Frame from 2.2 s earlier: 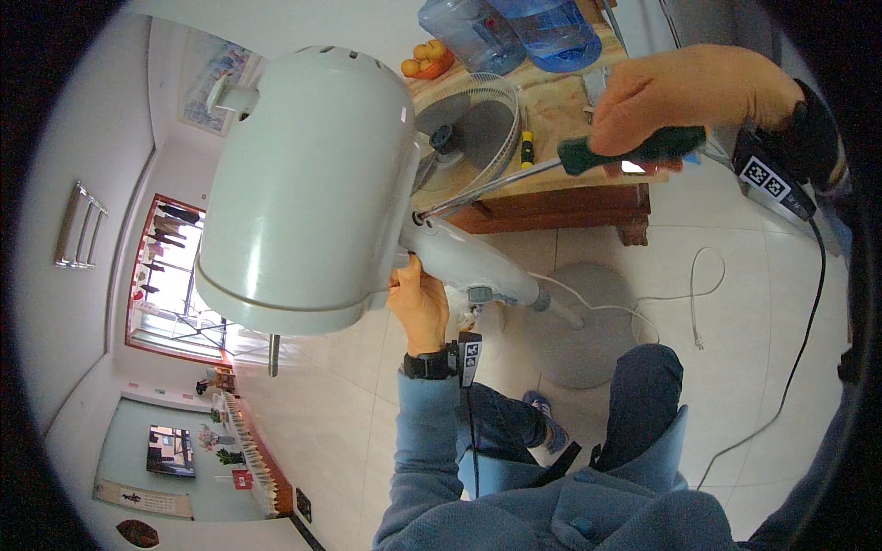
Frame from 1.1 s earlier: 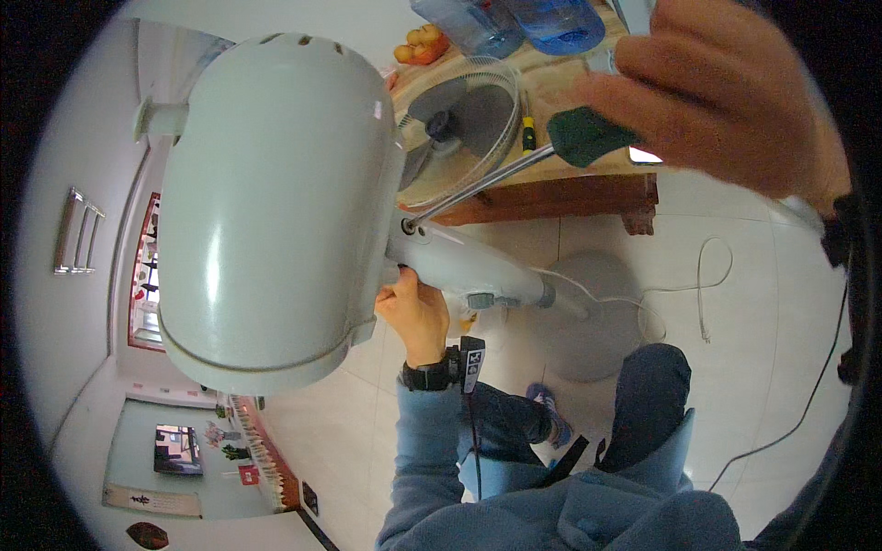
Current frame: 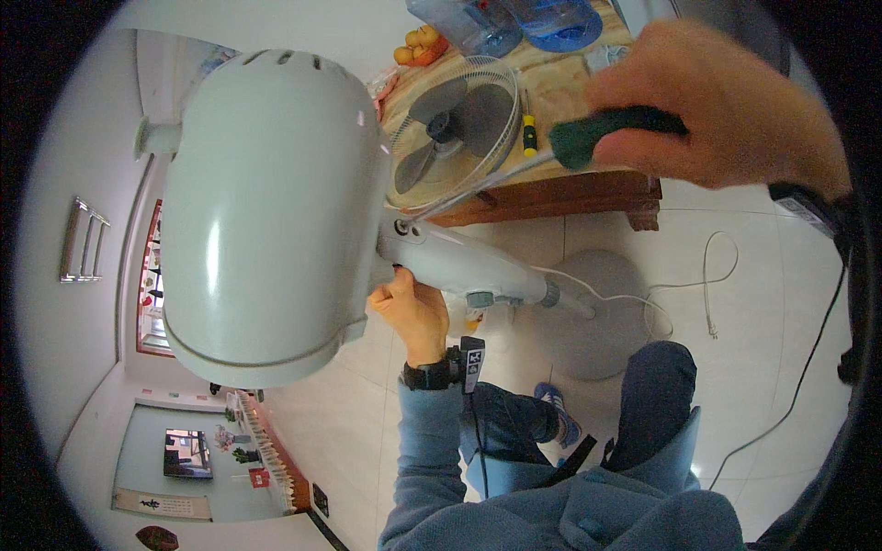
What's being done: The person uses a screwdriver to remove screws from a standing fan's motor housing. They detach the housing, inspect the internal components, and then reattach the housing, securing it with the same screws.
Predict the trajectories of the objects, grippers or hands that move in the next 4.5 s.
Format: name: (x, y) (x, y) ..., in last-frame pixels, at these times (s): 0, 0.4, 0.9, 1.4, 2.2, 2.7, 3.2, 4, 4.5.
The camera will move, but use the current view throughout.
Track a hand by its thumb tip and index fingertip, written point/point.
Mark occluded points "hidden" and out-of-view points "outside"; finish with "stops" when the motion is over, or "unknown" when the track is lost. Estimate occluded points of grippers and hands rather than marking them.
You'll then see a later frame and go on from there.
white standing fan: (405, 245) (416, 245) (394, 249) (352, 262) (345, 323) (350, 265) (349, 255) (331, 265) (351, 258)
long green-handled screwdriver with orange cap: (562, 149) (578, 156) (583, 141) (535, 216) (509, 282) (504, 266) (510, 279) (506, 307) (521, 281)
left hand: (401, 271)/(374, 239) (414, 265)/(392, 249) (389, 263)/(371, 220) (379, 292)/(350, 237) (363, 353)/(359, 287) (353, 299)/(354, 237) (344, 279)/(336, 234) (331, 292)/(342, 233) (348, 285)/(344, 237)
right hand: (603, 144)/(609, 112) (608, 163)/(620, 131) (653, 120)/(624, 79) (558, 249)/(557, 238) (519, 336)/(523, 304) (507, 314)/(512, 297) (528, 315)/(531, 311) (528, 328)/(531, 335) (560, 296)/(544, 272)

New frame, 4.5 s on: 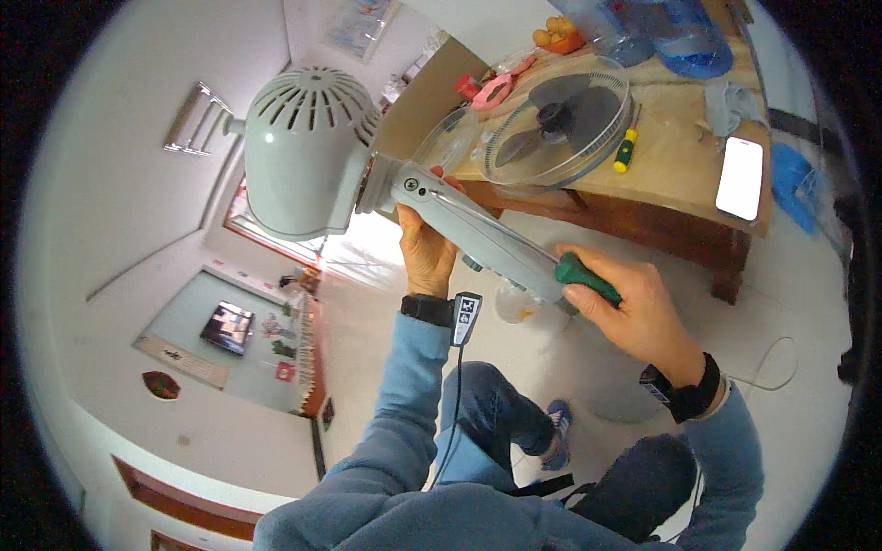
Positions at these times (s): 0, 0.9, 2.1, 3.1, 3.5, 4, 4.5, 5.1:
white standing fan: (413, 189) (468, 183) (460, 186) (455, 188) (458, 188) (455, 189) (468, 186) (479, 184)
long green-handled screwdriver with orange cap: (544, 256) (539, 216) (542, 211) (545, 216) (546, 214) (530, 204) (501, 237) (548, 196)
left hand: (399, 208)/(416, 171) (450, 196)/(454, 173) (451, 193)/(448, 191) (442, 195)/(446, 183) (444, 196)/(447, 188) (439, 198)/(444, 180) (460, 196)/(460, 209) (465, 193)/(467, 170)
right hand: (576, 286)/(573, 259) (575, 250)/(590, 220) (577, 241)/(599, 227) (579, 248)/(601, 233) (581, 245)/(603, 233) (575, 237)/(582, 203) (507, 281)/(542, 281) (573, 210)/(588, 161)

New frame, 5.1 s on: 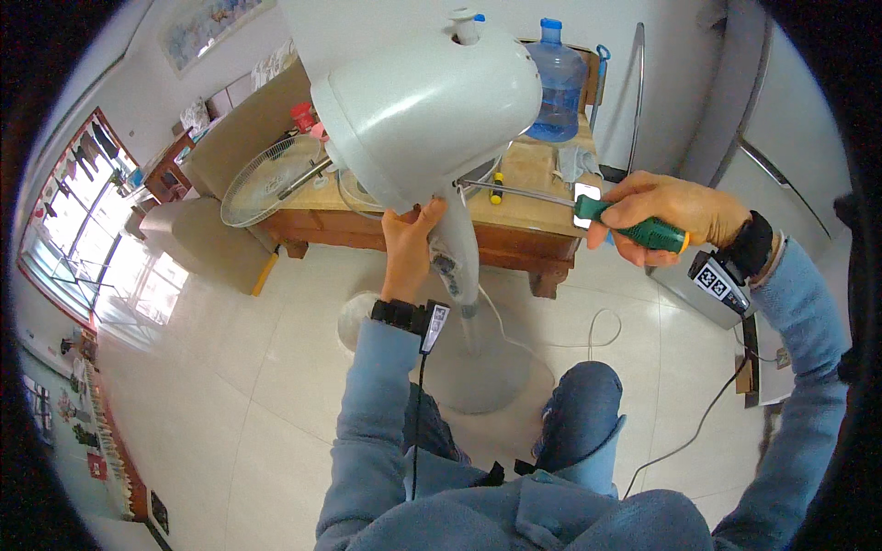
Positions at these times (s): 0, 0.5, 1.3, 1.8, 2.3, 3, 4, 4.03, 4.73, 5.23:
white standing fan: (446, 196) (447, 193) (507, 159) (525, 150) (541, 142) (512, 148) (518, 146) (513, 146) (509, 147) (510, 154)
long green-handled screwdriver with orange cap: (579, 207) (571, 187) (489, 210) (486, 128) (523, 130) hidden (506, 180) stops
left hand: (438, 202)/(427, 183) (454, 205)/(433, 173) (516, 249)/(479, 209) (525, 232)/(460, 209) (517, 220)/(463, 200) (511, 218)/(462, 196) (507, 225)/(458, 197) stops
right hand: (613, 214)/(609, 192) (623, 205)/(621, 188) (517, 179)/(510, 181) (539, 163)/(525, 140) (556, 143)/(540, 150) (544, 205)/(533, 197) (536, 137)/(529, 121) (530, 139)/(524, 121) (523, 140)/(520, 114) (527, 165)/(535, 126)

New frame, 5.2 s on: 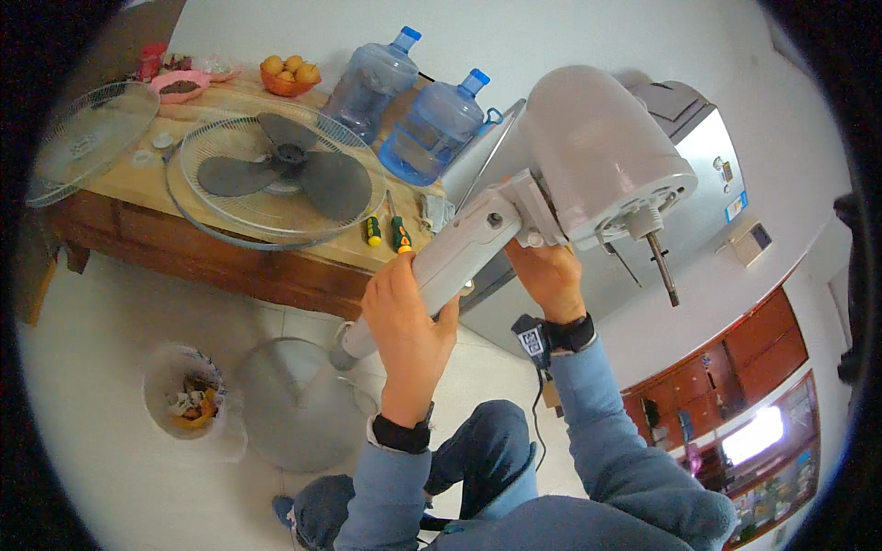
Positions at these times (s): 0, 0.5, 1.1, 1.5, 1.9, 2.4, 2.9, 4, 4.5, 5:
white standing fan: (493, 220) (475, 219) (490, 218) (492, 215) (498, 222) (497, 238) (525, 253) (540, 259) (530, 259) (531, 256)
left hand: (451, 296)/(411, 249) (490, 238)/(468, 183) (499, 237)/(479, 185) (504, 238)/(478, 202) (512, 243)/(487, 194) (516, 268)/(495, 182) (537, 282)/(516, 225) (570, 284)/(522, 216) (566, 279)/(521, 208) (538, 277)/(536, 253)
right hand: (525, 244)/(515, 196) (513, 228)/(508, 204) (559, 200)/(529, 171) (585, 197)/(491, 149) (590, 229)/(504, 157) (599, 232)/(512, 172) (663, 256)/(572, 177) (674, 222)/(613, 161) (657, 216)/(594, 161) (606, 219)/(550, 188)

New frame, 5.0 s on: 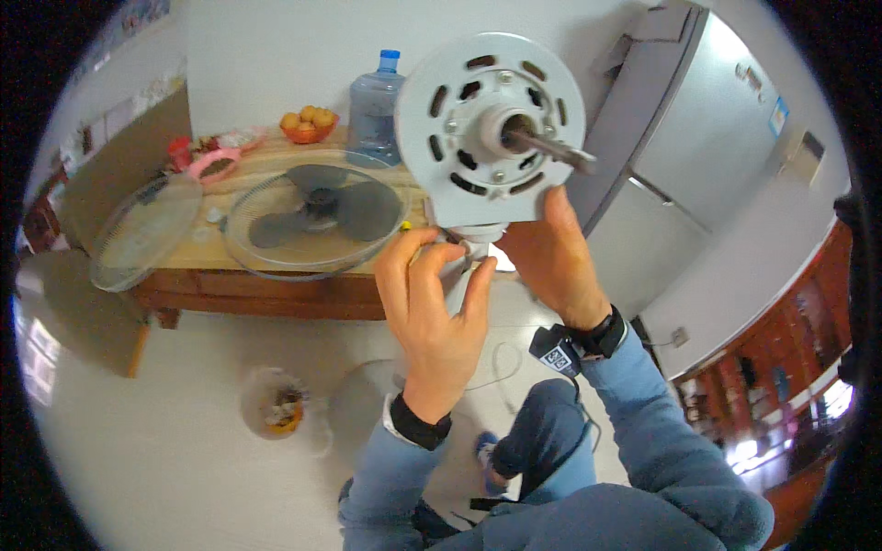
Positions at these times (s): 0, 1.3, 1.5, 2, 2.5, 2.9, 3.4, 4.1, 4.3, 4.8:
white standing fan: (469, 245) (404, 255) (414, 263) (421, 258) (422, 258) (437, 258) (428, 259) (447, 235) (472, 225) (522, 218)
left hand: (482, 263)/(454, 245) (411, 281)/(390, 279) (426, 273)/(390, 265) (451, 243)/(375, 198) (424, 242)/(386, 218) (489, 186)/(378, 144) (466, 189)/(337, 152) (497, 222)/(449, 190) (514, 213)/(445, 183) (558, 216)/(487, 184)
right hand: (543, 183)/(492, 170) (400, 327)/(428, 244) (409, 331)/(437, 250) (409, 326)/(431, 252) (411, 323)/(437, 250) (406, 327)/(435, 253) (404, 329)/(436, 256) (529, 155)/(489, 113) (544, 164)/(485, 117) (594, 155)/(548, 117)

